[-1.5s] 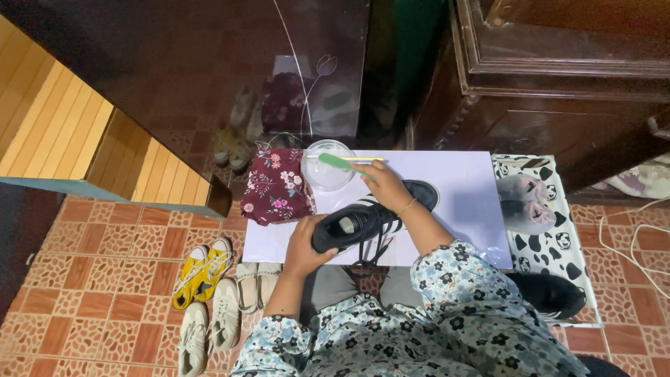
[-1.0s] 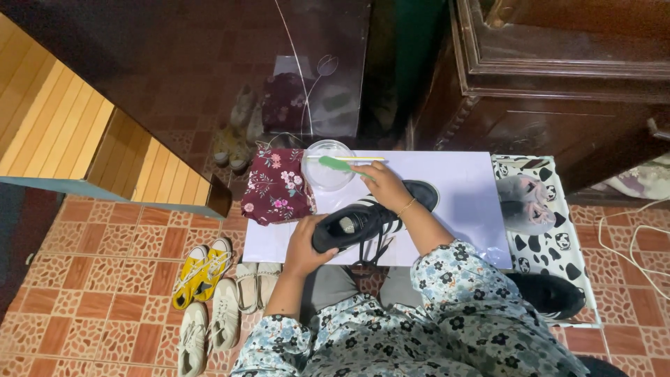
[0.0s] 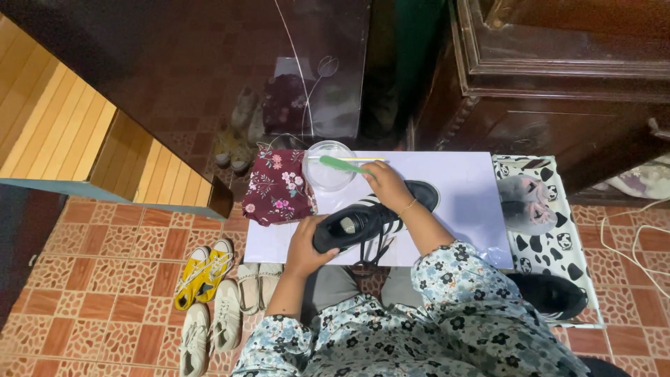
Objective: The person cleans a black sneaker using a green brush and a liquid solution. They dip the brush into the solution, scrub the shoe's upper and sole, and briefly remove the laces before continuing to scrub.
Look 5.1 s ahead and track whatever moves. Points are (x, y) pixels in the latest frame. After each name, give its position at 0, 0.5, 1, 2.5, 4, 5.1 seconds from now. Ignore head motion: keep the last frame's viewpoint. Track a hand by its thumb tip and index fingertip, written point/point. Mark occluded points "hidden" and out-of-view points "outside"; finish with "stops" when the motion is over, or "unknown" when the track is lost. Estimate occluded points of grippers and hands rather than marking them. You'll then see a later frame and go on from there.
green brush: (343, 164) (347, 157) (346, 162) (432, 202) (412, 200) (419, 200)
left hand: (342, 249)/(329, 217) (342, 250)/(329, 216) (342, 250)/(328, 216) (347, 260)/(338, 231) stops
right hand: (363, 172)/(359, 167) (367, 168)/(363, 163) (366, 171)/(362, 166) (434, 223)/(446, 198) (423, 222)/(420, 204) (429, 221)/(425, 203)

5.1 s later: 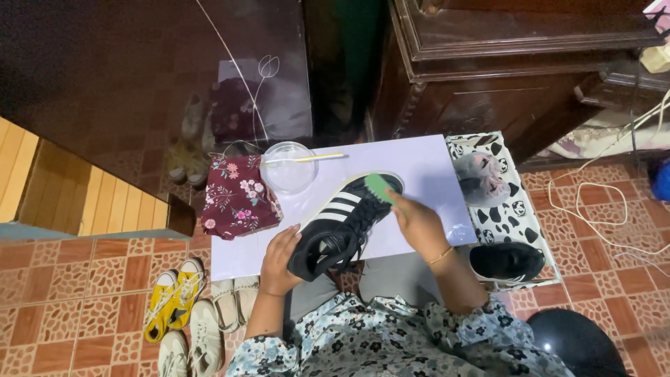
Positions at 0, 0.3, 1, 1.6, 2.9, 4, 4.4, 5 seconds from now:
green brush: (382, 191) (381, 193) (380, 192) (396, 182) (394, 187) (405, 192) (396, 200) (369, 166)
right hand: (394, 210)/(388, 192) (395, 215)/(388, 197) (393, 214)/(386, 197) (405, 200)/(400, 181) (403, 208)/(398, 190) (408, 207)/(404, 186) (402, 214)/(396, 193) (380, 185)/(378, 171)

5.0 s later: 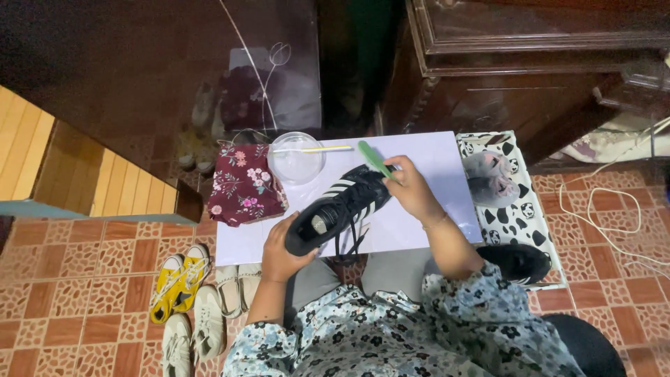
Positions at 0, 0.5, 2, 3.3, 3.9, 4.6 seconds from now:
black sneaker with white stripes: (340, 206) (337, 213) (340, 211) (335, 219) (339, 213) (343, 211)
green brush: (375, 160) (301, 163) (310, 169) stops
black shoelace: (352, 206) (352, 206) (353, 223) (288, 249) (349, 211) (357, 222)
left hand: (321, 249)/(297, 215) (322, 251)/(298, 216) (312, 234)/(304, 204) (254, 245)/(255, 218) (328, 245)/(318, 218) (329, 252)/(316, 211)
right hand: (385, 180)/(384, 166) (317, 170)/(311, 163) (353, 216)/(357, 211) (342, 206)/(347, 209) (346, 202)/(357, 206) (356, 199)/(360, 205)

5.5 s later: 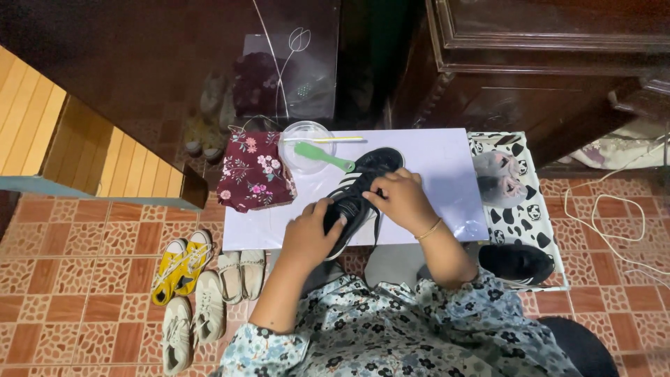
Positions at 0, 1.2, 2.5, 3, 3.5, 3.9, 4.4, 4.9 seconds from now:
black shoelace: (367, 195) (390, 203) (396, 213) (353, 193) (398, 216) (359, 190) (367, 195) (364, 196)
left hand: (342, 224)/(331, 203) (338, 198)/(335, 194) (341, 199)/(337, 196) (339, 198)/(336, 195) (338, 196)/(336, 194) (338, 194)/(339, 194) (358, 198)/(363, 190) (362, 205)/(357, 200)
right hand: (368, 196)/(375, 195) (415, 203)/(418, 192) (415, 218)/(421, 224) (350, 204)/(352, 202) (406, 197)/(405, 187) (365, 204)/(366, 192) (371, 204)/(369, 191) (371, 205)/(369, 194)

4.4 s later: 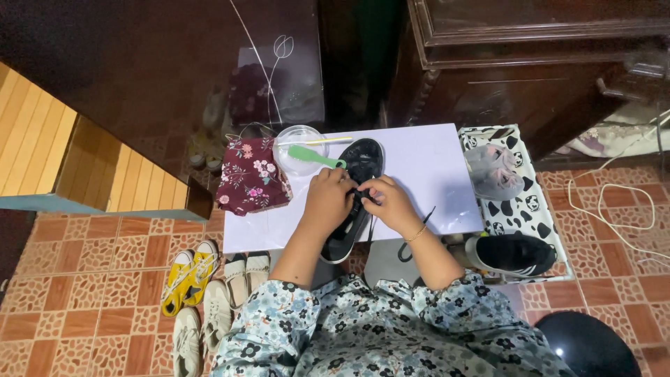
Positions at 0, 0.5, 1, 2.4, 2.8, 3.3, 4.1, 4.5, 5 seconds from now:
black shoelace: (359, 193) (357, 195) (359, 190) (362, 193) (352, 191) (308, 192) (357, 187) (353, 185) (320, 183)
left hand: (350, 195)/(354, 187) (355, 202)/(349, 198) (347, 188)/(351, 189) (356, 207)/(358, 199) (339, 195)/(338, 198) (270, 192)/(265, 186) (353, 204)/(354, 202) (341, 201)/(343, 199) (301, 205)/(296, 194)

